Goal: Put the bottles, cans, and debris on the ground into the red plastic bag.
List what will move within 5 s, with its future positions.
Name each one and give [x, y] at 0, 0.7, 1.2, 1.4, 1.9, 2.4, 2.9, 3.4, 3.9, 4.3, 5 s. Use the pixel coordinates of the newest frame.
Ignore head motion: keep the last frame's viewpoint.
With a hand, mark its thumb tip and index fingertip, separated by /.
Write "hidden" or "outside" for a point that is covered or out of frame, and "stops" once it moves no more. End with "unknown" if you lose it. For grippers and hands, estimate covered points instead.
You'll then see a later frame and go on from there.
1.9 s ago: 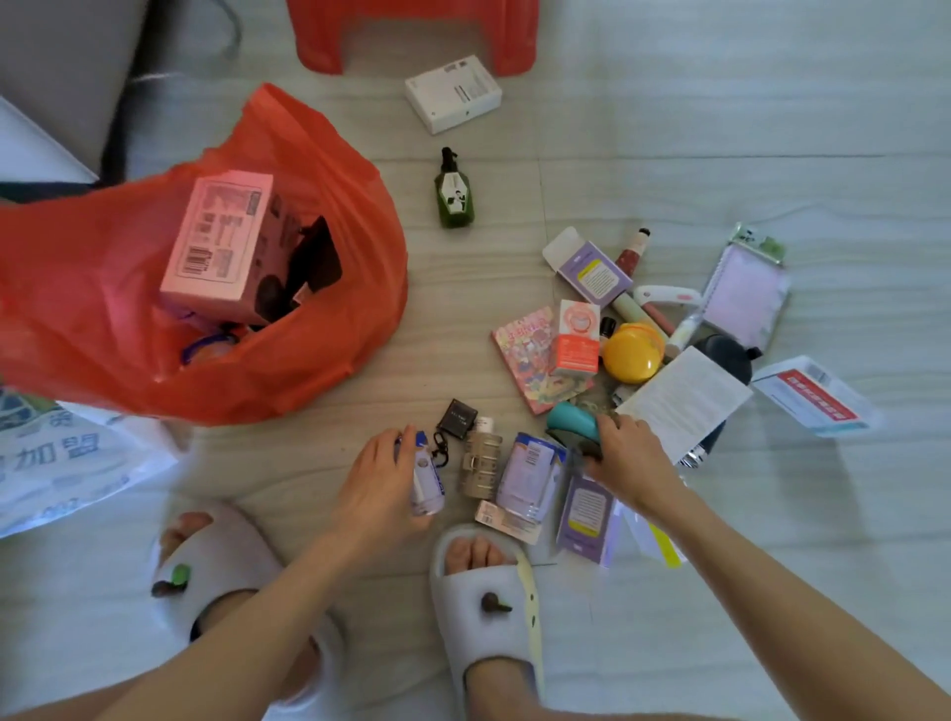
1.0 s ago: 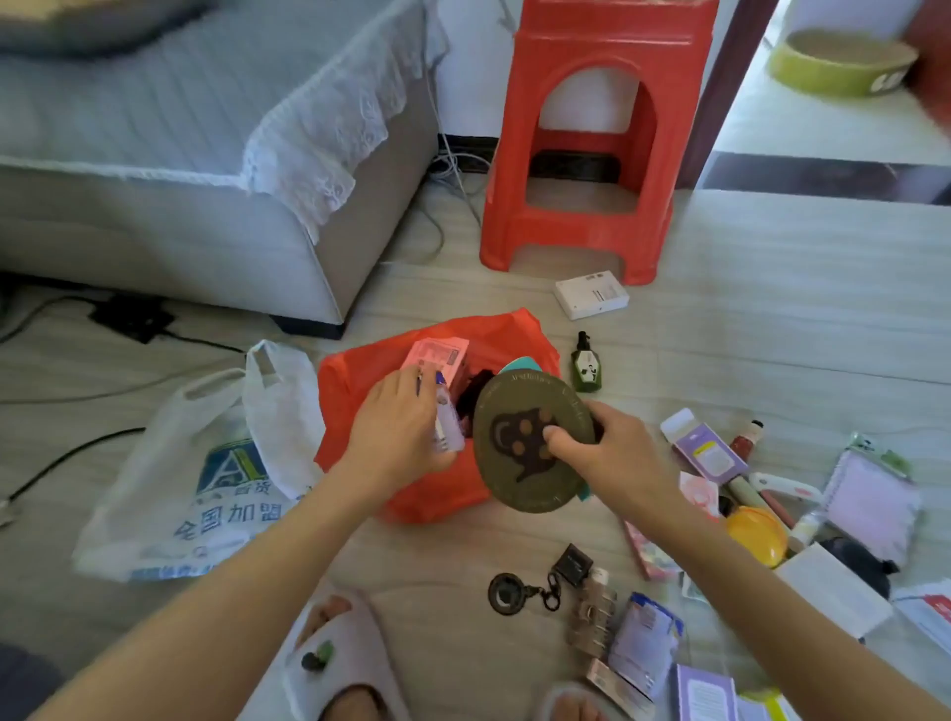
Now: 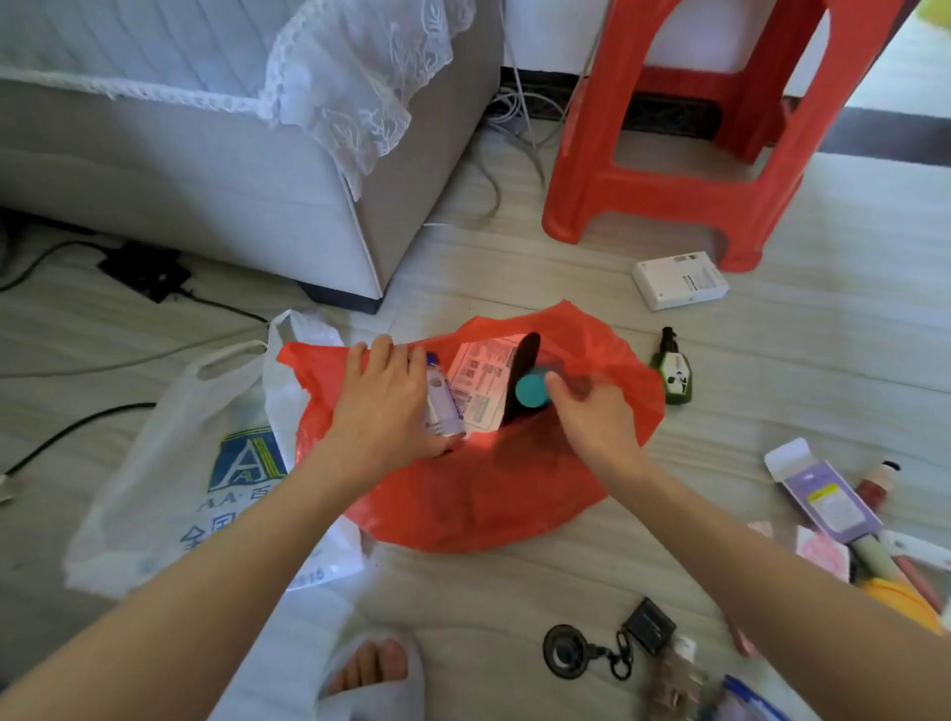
lavender can with blue rim: [438, 398] [446, 430] [550, 418] [574, 426] [578, 430] [572, 430] stops
lavender can with blue rim: [746, 703] [746, 703] [746, 703] [746, 703] [746, 703] [746, 703] [746, 703] [746, 703] outside [787, 718] [431, 440]
olive and teal round coasters: [525, 381] [598, 420] stops
yellow and white box: outside outside outside outside outside outside outside outside outside outside [586, 506]
left hand: [469, 438]/[413, 372] [457, 478]/[430, 386] [550, 448]/[562, 359] [564, 451]/[586, 378] [589, 455]/[584, 374] outside unknown
right hand: [551, 371]/[564, 376] [579, 418]/[572, 417] [663, 382]/[671, 419] [666, 382]/[668, 415] [687, 416]/[678, 412] outside unknown

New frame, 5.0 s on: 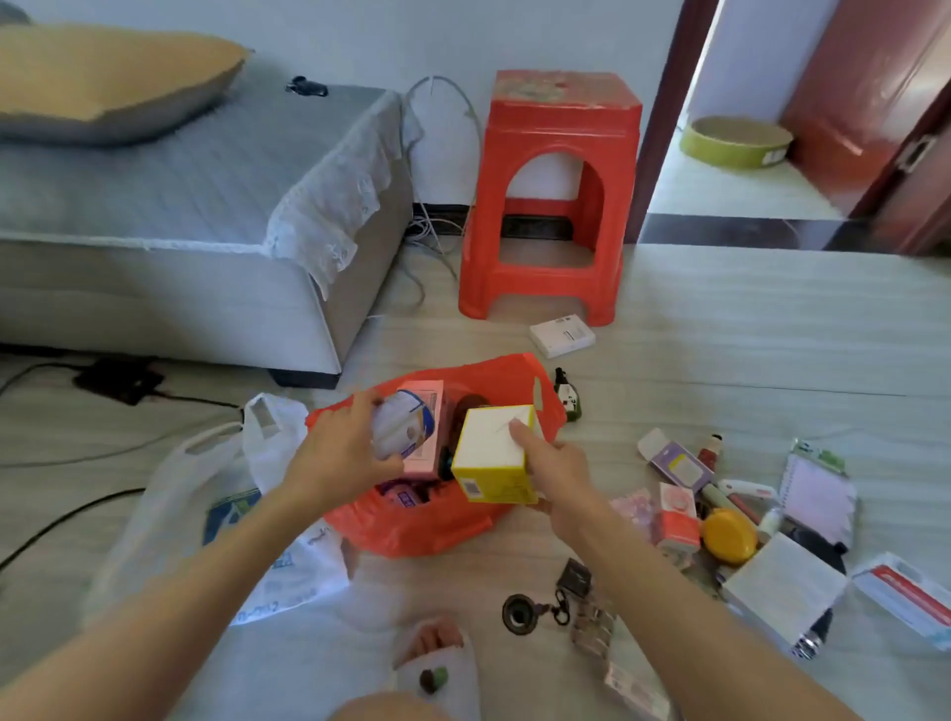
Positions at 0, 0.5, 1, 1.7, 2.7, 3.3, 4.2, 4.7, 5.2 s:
red plastic bag: [431, 468] [431, 468] [431, 468] [431, 468] [440, 454] [449, 453] stops
lavender can with blue rim: [398, 422] [420, 395] [386, 432] [435, 479] [432, 493] stops
yellow and white box: [496, 453] [481, 395] [432, 414] [450, 422] stops
black keychain with round charm: [545, 604] [545, 604] [545, 604] [545, 604] [545, 604] [545, 604] [547, 592] [490, 497] [467, 393]
beige ribbed bottle with white cap: [593, 627] [593, 627] [593, 627] [593, 627] [593, 627] [593, 627] [611, 602] [543, 513] [493, 460]
left hand: [399, 461]/[381, 400] [408, 423]/[401, 388] [376, 479]/[374, 432] [425, 499]/[439, 452] [420, 500]/[415, 464] [537, 552]/[548, 531] [560, 587]/[555, 545] [505, 491]/[488, 456] [478, 392]/[463, 354]
right hand: [509, 424]/[518, 441] [476, 378]/[504, 367] [436, 423]/[438, 395] [518, 406]/[521, 399] [507, 512]/[505, 512] [587, 549]/[588, 546] [598, 590]/[603, 590] [545, 503]/[536, 497] [494, 444]/[491, 447]

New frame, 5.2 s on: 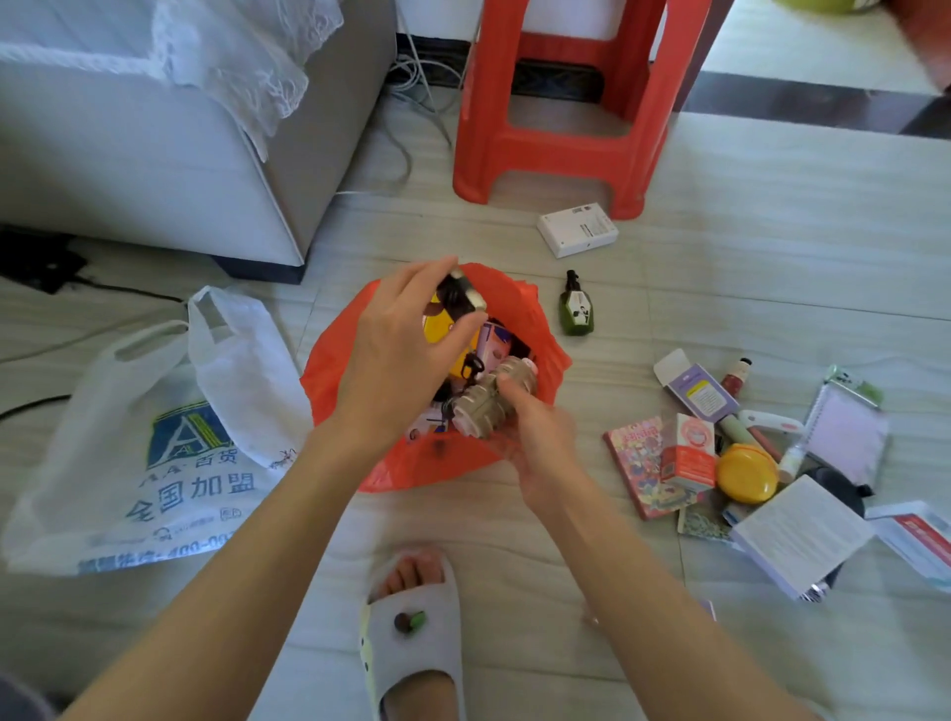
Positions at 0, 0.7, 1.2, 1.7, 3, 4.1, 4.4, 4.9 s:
red plastic bag: [431, 379] [431, 379] [436, 379] [443, 406] stops
black keychain with round charm: [461, 312] [468, 441] hidden hidden hidden hidden hidden hidden
beige ribbed bottle with white cap: [492, 397] [520, 455] stops
small pale pink box: [618, 625] [618, 625] [618, 625] [618, 625] [610, 579] [444, 455] [408, 465] [468, 594]
purple box with open flap: [696, 632] [696, 632] [696, 632] [696, 632] [662, 582] [493, 455] [455, 467] [440, 448]
left hand: [477, 312]/[456, 254] [426, 459]/[446, 400] [354, 302]/[375, 246] [533, 350]/[541, 287] [617, 598]/[597, 571] [445, 457]/[428, 444] [417, 460]/[394, 450] [401, 466]/[395, 457]
right hand: [494, 377]/[490, 379] [544, 400]/[547, 398] [562, 279]/[557, 296] [646, 349]/[642, 341] [656, 596]/[687, 578] [492, 432]/[490, 465] [460, 467]/[454, 471] [473, 443]/[507, 422]

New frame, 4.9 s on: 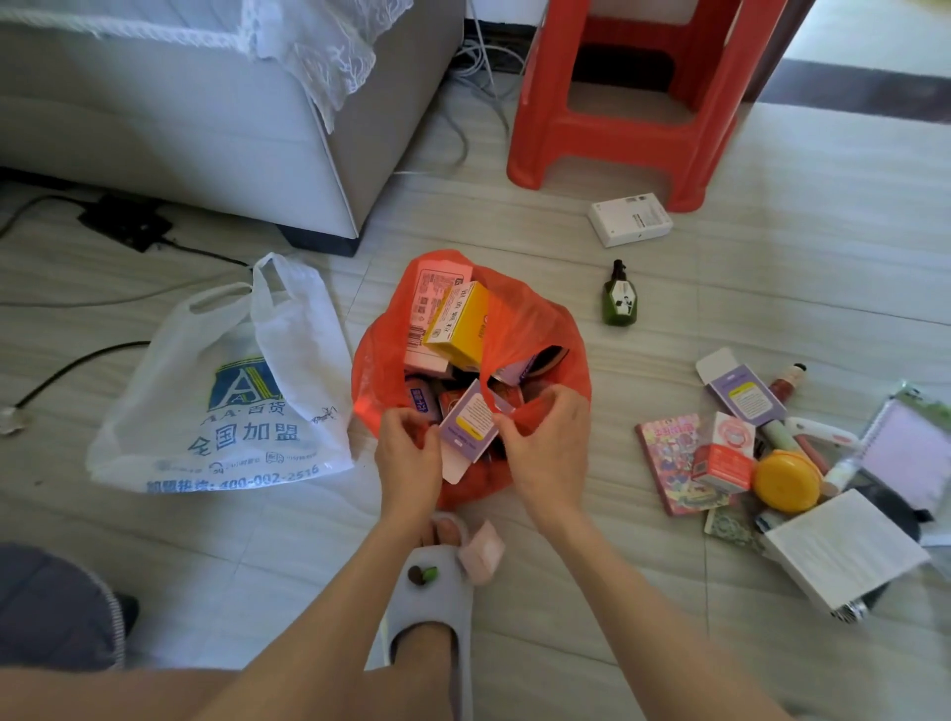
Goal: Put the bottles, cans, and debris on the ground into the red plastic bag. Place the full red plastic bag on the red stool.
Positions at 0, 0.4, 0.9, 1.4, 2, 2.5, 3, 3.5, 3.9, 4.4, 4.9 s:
red plastic bag: [473, 372] [470, 377] [474, 368] [471, 370] [468, 374] [480, 352] [511, 232] hidden hidden hidden hidden
small pale pink box: [481, 551] [481, 551] [511, 619] [487, 451] hidden hidden hidden hidden hidden hidden hidden
left hand: [429, 426]/[424, 415] [429, 426]/[424, 429] [433, 430]/[431, 434] [411, 425]/[415, 439] [415, 393]/[411, 436] [445, 260]/[445, 289] [382, 185]/[387, 208] unknown
right hand: [500, 411]/[535, 394] [522, 487]/[530, 494] [507, 578]/[537, 589] [506, 435]/[507, 440] [496, 415]/[523, 381] [517, 347]/[512, 366] [643, 213]/[661, 198] unknown

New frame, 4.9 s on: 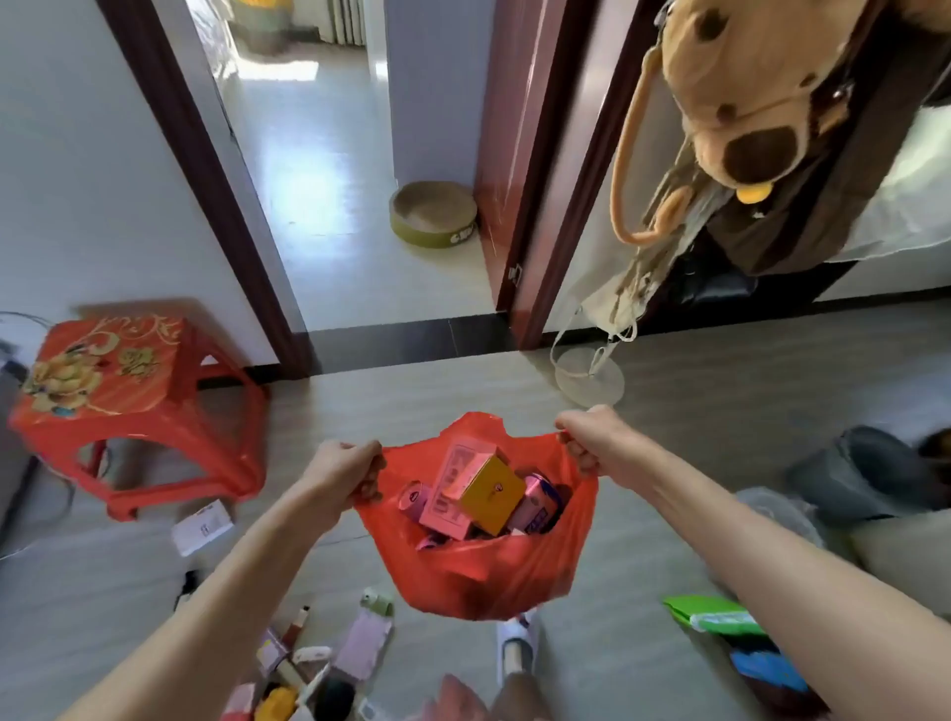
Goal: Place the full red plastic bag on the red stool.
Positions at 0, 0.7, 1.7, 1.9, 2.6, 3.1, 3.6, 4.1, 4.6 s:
red plastic bag: [478, 520] [283, 366] [85, 347] [81, 347] [103, 357] [107, 366] [117, 360] [118, 358] [104, 350]
left hand: [381, 453]/[383, 465] [133, 268]/[154, 276] outside outside outside outside outside outside outside
right hand: [558, 429]/[561, 439] [261, 206]/[277, 203] [25, 210]/[14, 200] [22, 207]/[7, 199] [45, 227]/[37, 221] [51, 253]/[48, 246] [45, 277]/[32, 268] [38, 270]/[49, 279] [14, 233]/[27, 229]

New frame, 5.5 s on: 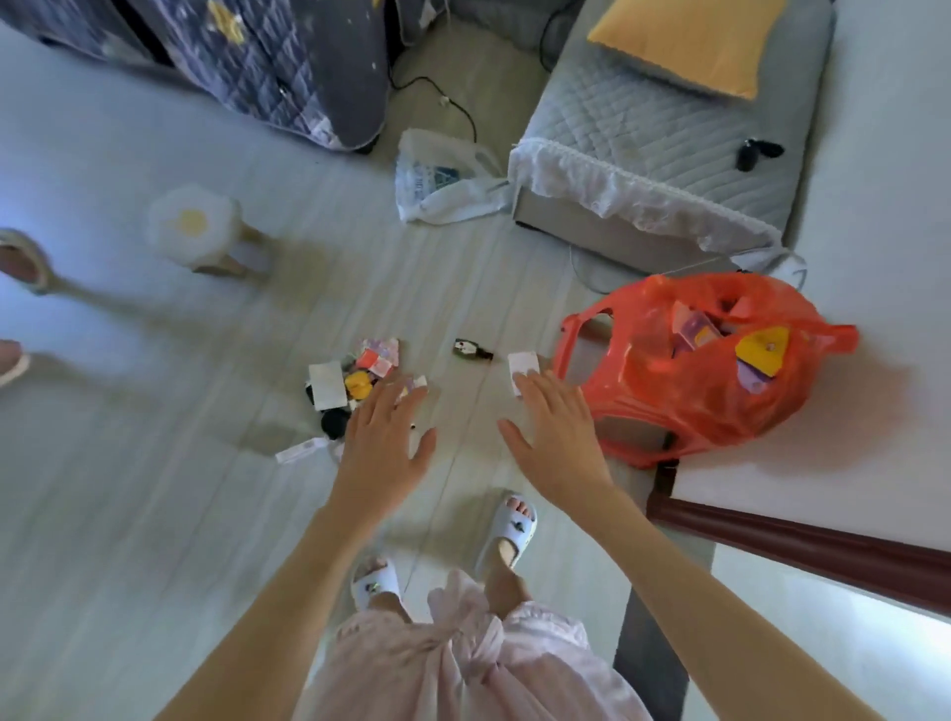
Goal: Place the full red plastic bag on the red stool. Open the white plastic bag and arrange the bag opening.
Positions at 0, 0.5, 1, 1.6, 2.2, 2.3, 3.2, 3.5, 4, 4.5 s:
white printed plastic bag: [446, 178] [446, 178] [446, 178] [446, 178] [446, 178] [446, 178] [431, 172] [410, 182] [338, 198] [317, 228]
left hand: [435, 430]/[424, 397] [14, 481]/[46, 431] outside [61, 14]/outside outside/[281, 1] outside/[300, 6] [418, 213]/[425, 193] [410, 198]/[422, 198] [317, 188]/[328, 197] [350, 185]/[366, 183]
right hand: [500, 413]/[515, 367] [144, 448]/[176, 396] [57, 301]/[102, 270] [139, 70]/[188, 63] [296, 25]/[341, 45] [309, 30]/[350, 43] [408, 232]/[427, 230] [401, 217]/[411, 229] [352, 201]/[355, 201] [336, 207]/[335, 199]

